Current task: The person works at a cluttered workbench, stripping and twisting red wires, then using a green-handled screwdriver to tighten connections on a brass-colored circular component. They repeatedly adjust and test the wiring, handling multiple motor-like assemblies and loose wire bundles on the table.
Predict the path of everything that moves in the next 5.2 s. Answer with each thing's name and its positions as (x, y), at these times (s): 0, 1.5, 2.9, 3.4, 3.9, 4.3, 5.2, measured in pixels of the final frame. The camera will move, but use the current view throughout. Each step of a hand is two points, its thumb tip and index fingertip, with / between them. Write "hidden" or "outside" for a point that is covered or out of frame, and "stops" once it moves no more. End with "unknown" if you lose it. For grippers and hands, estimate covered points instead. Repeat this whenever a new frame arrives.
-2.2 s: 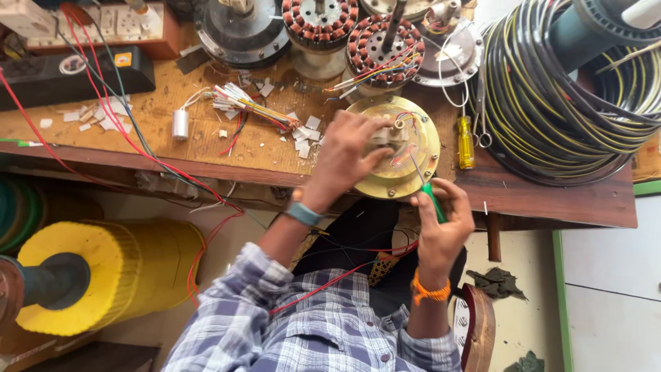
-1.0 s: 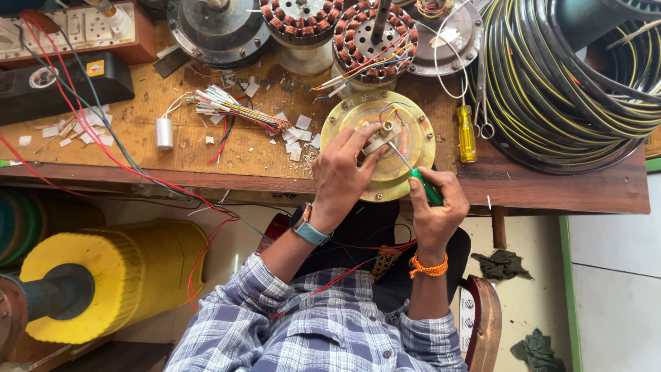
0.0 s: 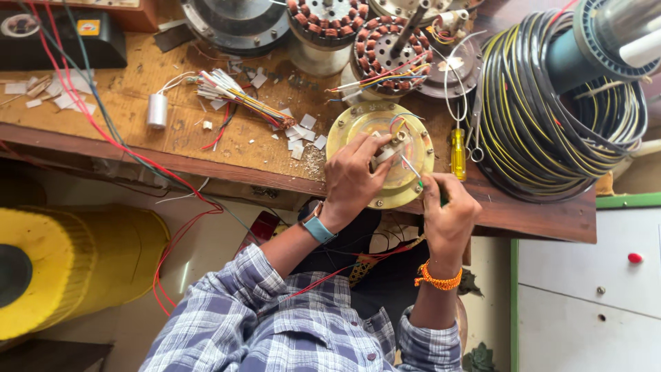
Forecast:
green-handled screwdriver: (421, 182) (422, 182) (427, 182) (421, 183) (423, 185) (428, 197) (423, 186)
right hand: (421, 174)/(427, 172) (422, 173)/(422, 182) (420, 179)/(431, 171) (425, 176)/(425, 176) (420, 178)/(422, 182) (418, 195)/(431, 192) (418, 188)/(421, 186)

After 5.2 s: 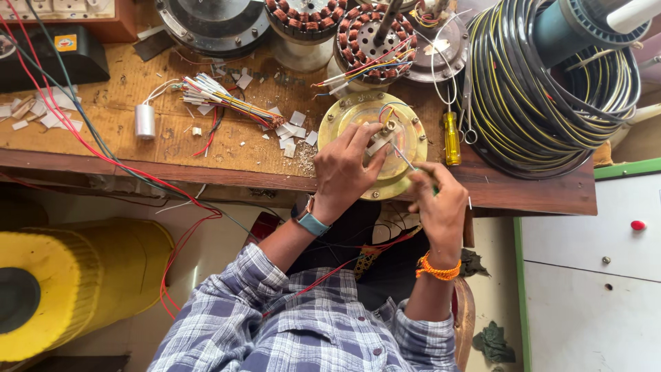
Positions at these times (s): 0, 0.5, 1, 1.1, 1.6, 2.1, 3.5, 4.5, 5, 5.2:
green-handled screwdriver: (416, 170) (417, 174) (420, 171) (420, 171) (417, 168) (431, 165) (420, 197) hidden hidden (498, 178)
small off-white plastic connector: (379, 142) (382, 140) (383, 141) (383, 142) (384, 139) (383, 143) (325, 132) (183, 110) (123, 101) (123, 101)
brass-colored round motor housing: (372, 146) (372, 146) (372, 146) (372, 146) (372, 146) (372, 146) (372, 146) (372, 146) (372, 146) (395, 131)
left hand: (388, 148)/(381, 126) (390, 148)/(383, 125) (390, 147)/(382, 126) (391, 147)/(383, 126) (393, 146)/(385, 124) (390, 150)/(385, 123) (308, 133)/(309, 126) (107, 126)/(98, 106) (271, 90)/(266, 84) (391, 116)/(381, 97)
right hand: (412, 173)/(415, 171) (414, 164)/(418, 174) (408, 168)/(421, 173) (410, 169)/(423, 169) (419, 164)/(421, 165) (406, 152)/(413, 144) (419, 165)/(409, 167) (152, 102)/(154, 91) (388, 202)/(382, 188) (479, 183)/(486, 176)

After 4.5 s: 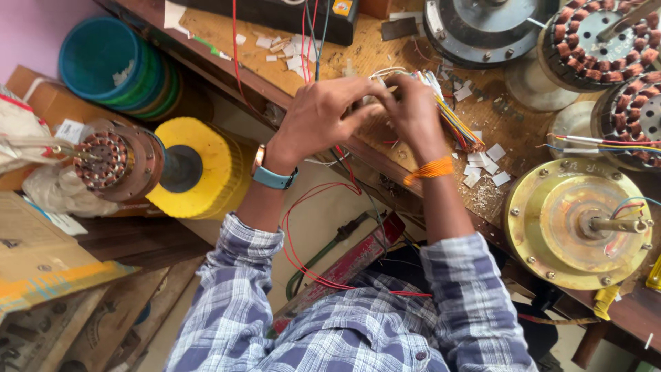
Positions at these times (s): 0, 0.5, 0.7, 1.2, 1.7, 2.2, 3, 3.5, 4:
small off-white plastic connector: (413, 108) (363, 75) stops
brass-colored round motor housing: (578, 223) (578, 223) (618, 236) (571, 227) (583, 228) (594, 231) (612, 237) stops
left hand: (376, 108)/(380, 90) (565, 152)/(559, 142) outside (551, 277)/(557, 242) (575, 197)/(580, 160) (576, 250)/(575, 200) (620, 251)/(631, 239) (601, 231)/(607, 220) (591, 218)/(563, 223)
right hand: (387, 91)/(393, 82) (578, 310)/(575, 289) outside outside outside (560, 298)/(628, 292) (631, 257)/(658, 246) outside (614, 284)/(610, 262)

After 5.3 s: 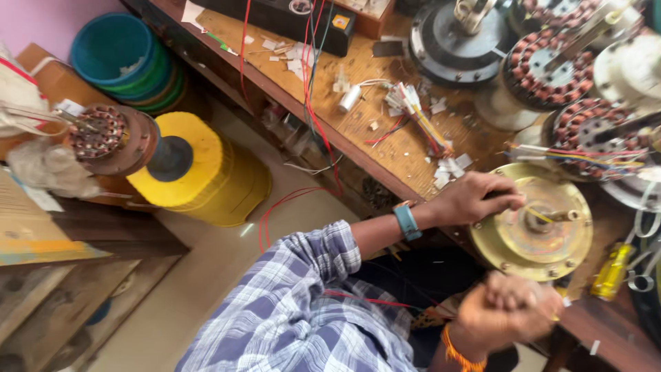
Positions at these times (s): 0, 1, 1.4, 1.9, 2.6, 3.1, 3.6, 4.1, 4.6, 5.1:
pair of red test leads: (377, 301) (377, 301) (402, 290) (426, 297) (464, 347) (437, 324) outside outside stops
left hand: (517, 206)/(518, 200) (360, 285)/(359, 270) (397, 292)/(386, 285) (423, 300)/(426, 291) (468, 332)/(485, 325) (478, 322)/(480, 345) (500, 249)/(523, 250) (531, 226)/(556, 228) (537, 229)/(553, 226) (556, 205)/(556, 199)
right hand: (557, 309)/(525, 312) outside (439, 344)/(435, 336) (481, 321)/(473, 300) (512, 355)/(501, 336) (450, 341)/(440, 328) outside outside outside outside

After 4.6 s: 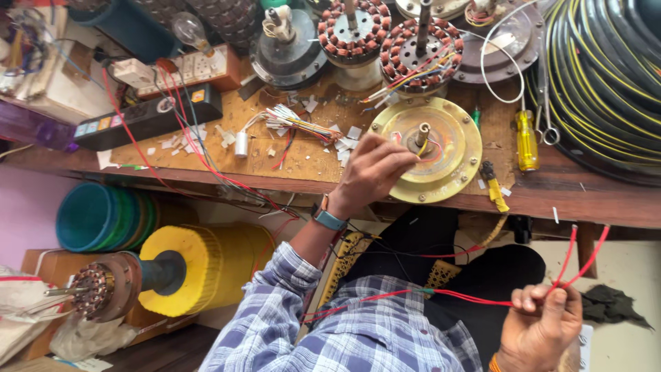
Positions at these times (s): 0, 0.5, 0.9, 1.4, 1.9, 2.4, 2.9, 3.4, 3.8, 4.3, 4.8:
pair of red test leads: (510, 304) (508, 303) (525, 304) (476, 297) (488, 316) (413, 297) (404, 282) (408, 293) (406, 290) stops
left hand: (414, 166)/(417, 157) (404, 140)/(401, 135) (269, 121)/(269, 103) (175, 85)/(159, 70) (201, 74)/(200, 69) (376, 271)/(390, 264) (390, 253)/(399, 254) (397, 202)/(410, 210) stops
right hand: (562, 294)/(556, 293) (565, 291)/(560, 292) (570, 250)/(566, 252) (576, 241)/(571, 244) (587, 253)/(580, 253) (437, 294)/(444, 295) (462, 279)/(460, 272) (491, 275)/(490, 268) (470, 255)/(474, 253) (473, 248)/(478, 248) (483, 250)/(486, 252)

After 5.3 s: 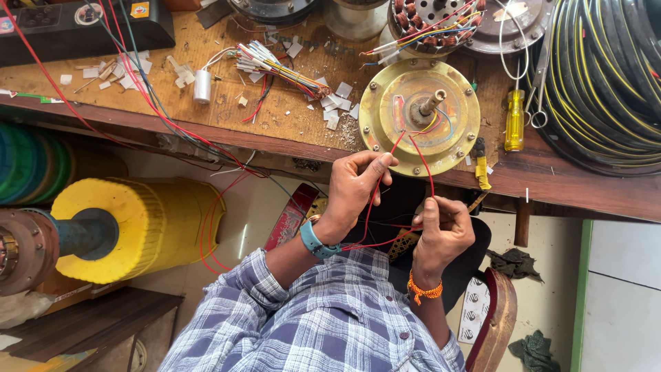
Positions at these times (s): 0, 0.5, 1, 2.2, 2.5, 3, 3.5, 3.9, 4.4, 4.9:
pair of red test leads: (380, 244) (381, 245) (375, 251) (378, 249) (378, 249) (375, 251) (400, 260) (401, 260) (394, 252) (388, 254)
left hand: (386, 156)/(396, 164) (383, 155)/(393, 162) (382, 158)/(392, 162) (390, 160)/(399, 166) (390, 160)/(400, 165) (390, 158)/(399, 162) (391, 174)/(400, 180) (401, 163)/(409, 170) (407, 170)/(414, 176) (407, 169)/(415, 177)
right hand: (429, 198)/(432, 201) (439, 202)/(442, 204) (437, 202)/(442, 202) (436, 200)/(441, 201) (436, 200)/(440, 201) (434, 202)/(438, 203) (483, 223)/(483, 227) (478, 226)/(481, 230) (451, 206)/(456, 210) (448, 209)/(452, 211)

